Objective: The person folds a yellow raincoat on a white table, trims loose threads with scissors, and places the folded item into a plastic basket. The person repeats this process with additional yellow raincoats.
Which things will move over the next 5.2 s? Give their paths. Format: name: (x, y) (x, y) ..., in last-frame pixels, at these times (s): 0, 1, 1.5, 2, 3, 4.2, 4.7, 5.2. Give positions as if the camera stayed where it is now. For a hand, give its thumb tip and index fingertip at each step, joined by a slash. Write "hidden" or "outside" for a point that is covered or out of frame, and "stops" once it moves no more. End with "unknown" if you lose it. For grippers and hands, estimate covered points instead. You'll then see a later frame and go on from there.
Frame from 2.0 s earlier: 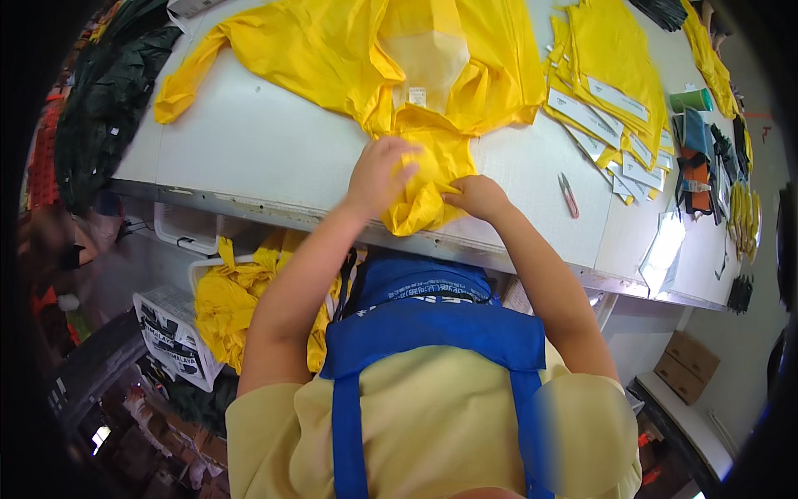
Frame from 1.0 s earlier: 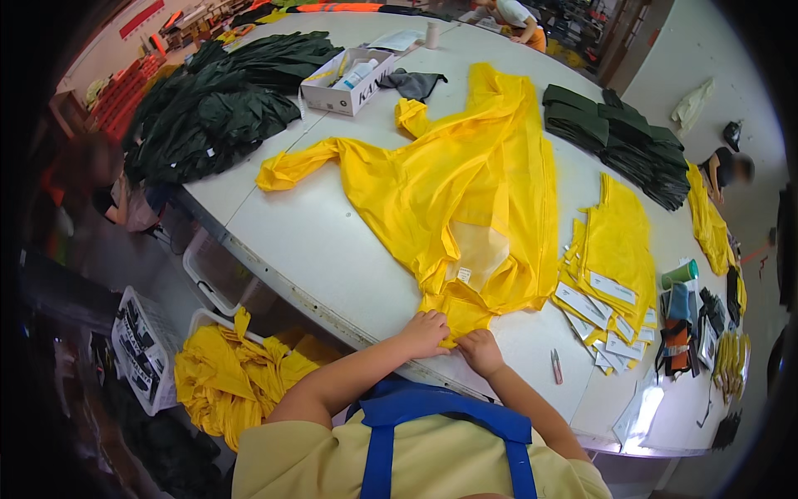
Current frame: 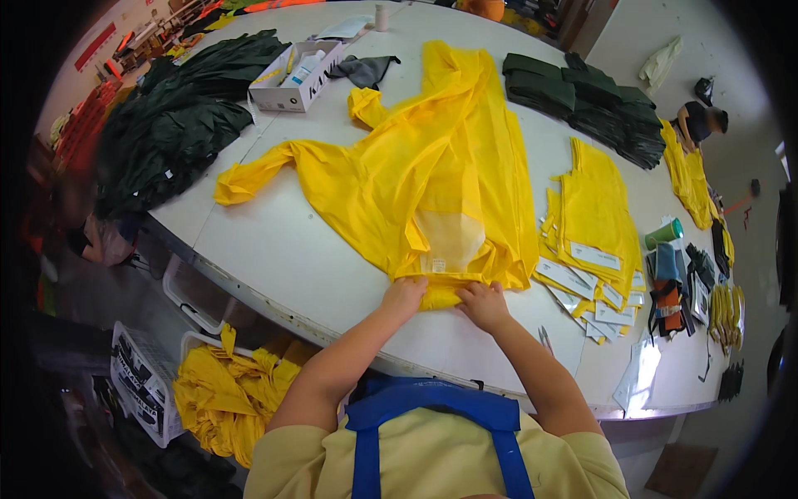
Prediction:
yellow raincoat: (436, 181) (439, 213) (438, 223) (434, 236) (442, 236) stops
thread snips (small scissors): (545, 339) (545, 339) (545, 339) (545, 339) (545, 339) (545, 339) (545, 339) (564, 339)
left hand: (427, 296)/(424, 288) (417, 289)/(425, 283) (393, 275)/(391, 271) (444, 314)/(453, 303) (442, 312)/(450, 301) (485, 319)/(485, 316) (487, 325)/(482, 323) (417, 274)/(412, 269)
right hand: (458, 306)/(462, 296) (476, 318)/(467, 300) (483, 323)/(475, 304) (479, 322)/(475, 305) (487, 331)/(490, 312) (504, 329)/(500, 313) (494, 332)/(498, 325) (522, 332)/(527, 326)

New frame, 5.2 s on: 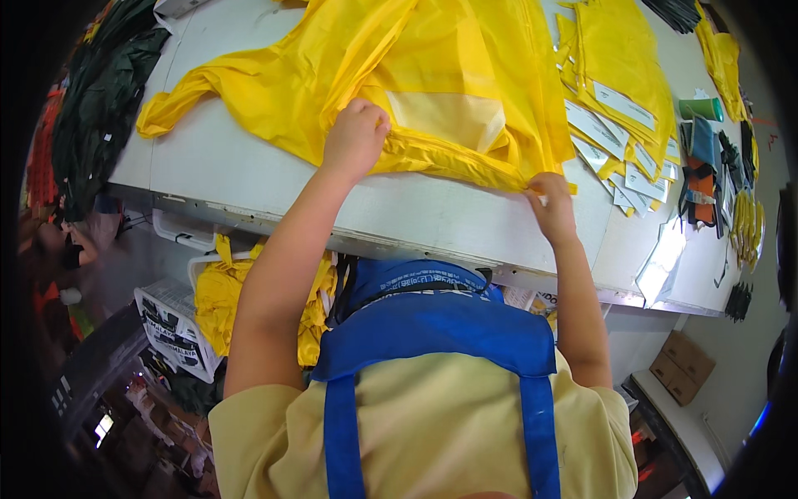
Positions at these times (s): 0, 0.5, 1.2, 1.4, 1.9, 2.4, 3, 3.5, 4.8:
yellow raincoat: (418, 75) (418, 84) (415, 93) (417, 93) (413, 90) (407, 94) (392, 96) (397, 94) (424, 120)
thread snips (small scissors): (588, 207) (608, 209) (415, 158) (413, 160) (447, 129) (409, 147) (397, 149) (450, 156) hidden
left hand: (383, 126)/(377, 121) (398, 156)/(391, 153) (403, 169)/(397, 167) (403, 171)/(397, 169) (375, 152)/(374, 140) (361, 144)/(361, 132) (374, 143)/(376, 148) (365, 180)/(365, 174) (408, 227)/(416, 221)
right hand: (536, 193)/(542, 186) (596, 212)/(598, 205) (432, 173)/(426, 151) (430, 173)/(423, 152) (451, 148)/(452, 126) (416, 163)/(418, 141) (412, 163)/(406, 140) (451, 169)/(456, 150) (561, 187)/(573, 178)

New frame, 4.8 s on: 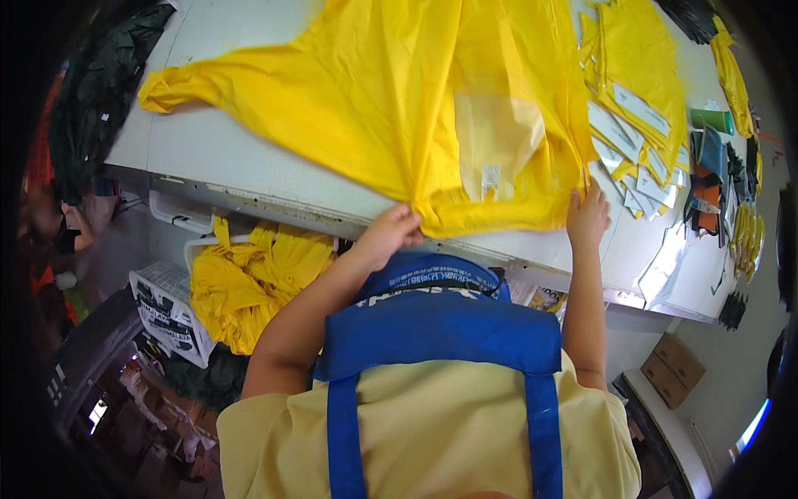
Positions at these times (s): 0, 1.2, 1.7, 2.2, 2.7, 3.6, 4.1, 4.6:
yellow raincoat: (443, 106) (431, 115) (443, 101) (440, 112) (400, 109) (367, 114) (397, 107) (395, 109)
left hand: (421, 216)/(429, 210) (371, 160)/(377, 152) (408, 128)/(414, 115) (311, 89)/(323, 72) (412, 74)/(415, 57) (336, 82)/(367, 69) (321, 92)/(361, 83) (347, 107)/(358, 80)
right hand: (577, 185)/(589, 176) (491, 143)/(480, 134) (464, 141)/(466, 128) (553, 117)/(566, 116) (459, 186)/(450, 159) (455, 84)/(454, 76) (449, 184)/(441, 168) (554, 116)/(569, 103)

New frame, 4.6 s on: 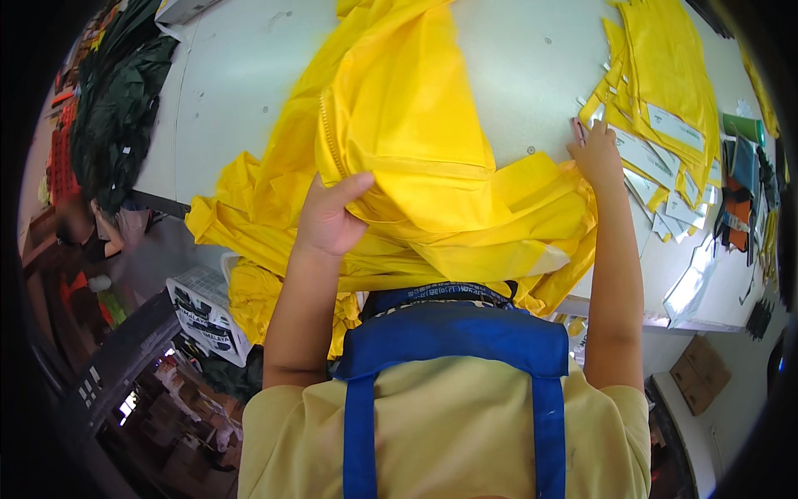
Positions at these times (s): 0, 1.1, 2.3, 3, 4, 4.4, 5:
yellow raincoat: (405, 168) (385, 162) (379, 157) (380, 156) (391, 166) (396, 156) (399, 151)
thread snips (small scissors): (579, 131) (448, 150) (427, 157) (447, 141) (564, 198) (467, 184) (477, 179)
left hand: (355, 176)/(365, 136) (404, 178)/(392, 124) (406, 179)/(395, 127) (401, 175)/(394, 126) (411, 171)/(409, 127) (415, 170)/(415, 128) (418, 167)/(419, 126)
right hand: (581, 139)/(596, 123) (499, 153)/(481, 134) (462, 173)/(455, 139) (477, 154)/(469, 129) (536, 192)/(560, 159) (474, 201)/(490, 173) (479, 198)/(493, 167)

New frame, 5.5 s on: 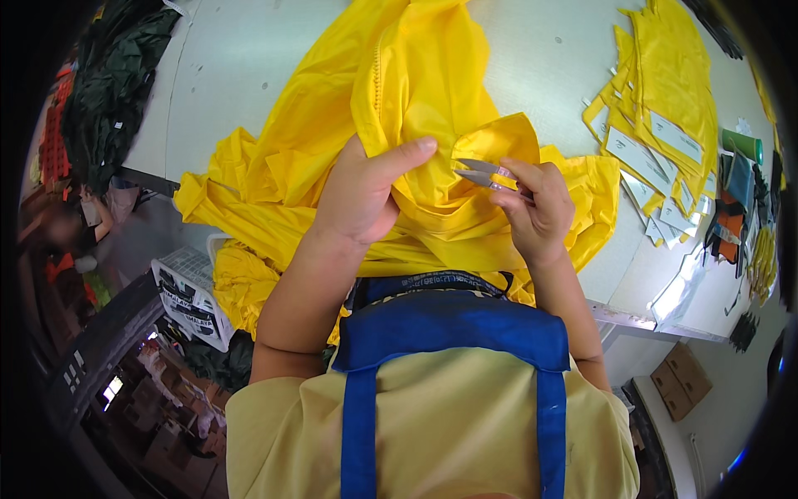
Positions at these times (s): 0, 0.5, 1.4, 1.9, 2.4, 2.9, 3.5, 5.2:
yellow raincoat: (411, 131) (397, 162) (272, 223) (287, 271) (324, 254) (434, 135) (513, 132) (395, 101)
thread snips (small scissors): (486, 175) hidden hidden (373, 268) (472, 179) hidden hidden (662, 308)
left hand: (430, 143)/(434, 105) (384, 144)/(361, 107) (284, 299)/(282, 307) (308, 337)/(294, 296) (210, 283)/(211, 258) (295, 166)/(281, 126) (477, 52)/(485, 11) (348, 110)/(351, 92)
right hand: (484, 196)/(505, 162) (551, 171)/(544, 147) (311, 205)/(289, 218) (355, 294)/(328, 253) (426, 202)/(445, 151) (661, 144)/(659, 135) (603, 130)/(605, 119) (655, 309)/(660, 305)

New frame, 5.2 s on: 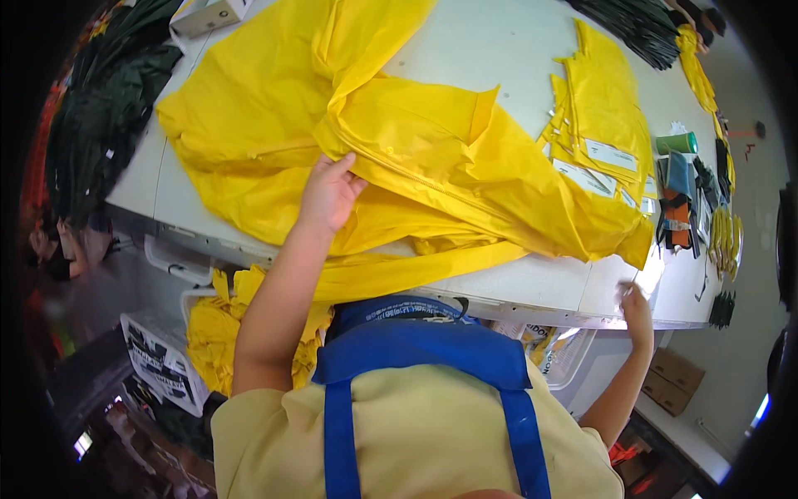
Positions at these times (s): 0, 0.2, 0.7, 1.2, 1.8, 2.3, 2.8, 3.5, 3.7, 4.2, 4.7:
yellow raincoat: (387, 150) (381, 150) (361, 152) (325, 144) (322, 164) (300, 129) (299, 159) (277, 195) (279, 173) (292, 167) (342, 184)
thread snips (small scissors): (625, 291) (620, 249) (588, 131) stops
left hand: (350, 155)/(350, 142) (348, 157)/(349, 143) (345, 137)/(344, 128) (372, 160)/(362, 157) (283, 173)/(266, 176) (285, 161)/(285, 159) (274, 157)/(276, 150) (276, 177)/(271, 177) (314, 187)/(306, 185) (331, 187)/(323, 182) (351, 182)/(337, 168)
right hand: (619, 293)/(622, 289) (621, 191)/(624, 191) (513, 220)/(511, 209) (384, 148)/(351, 126) (362, 133)/(362, 132) (328, 191)/(329, 182) (328, 199)/(326, 193) (350, 198)/(347, 205) (348, 170)/(343, 162) (359, 180)/(357, 164) (367, 153)/(369, 129)

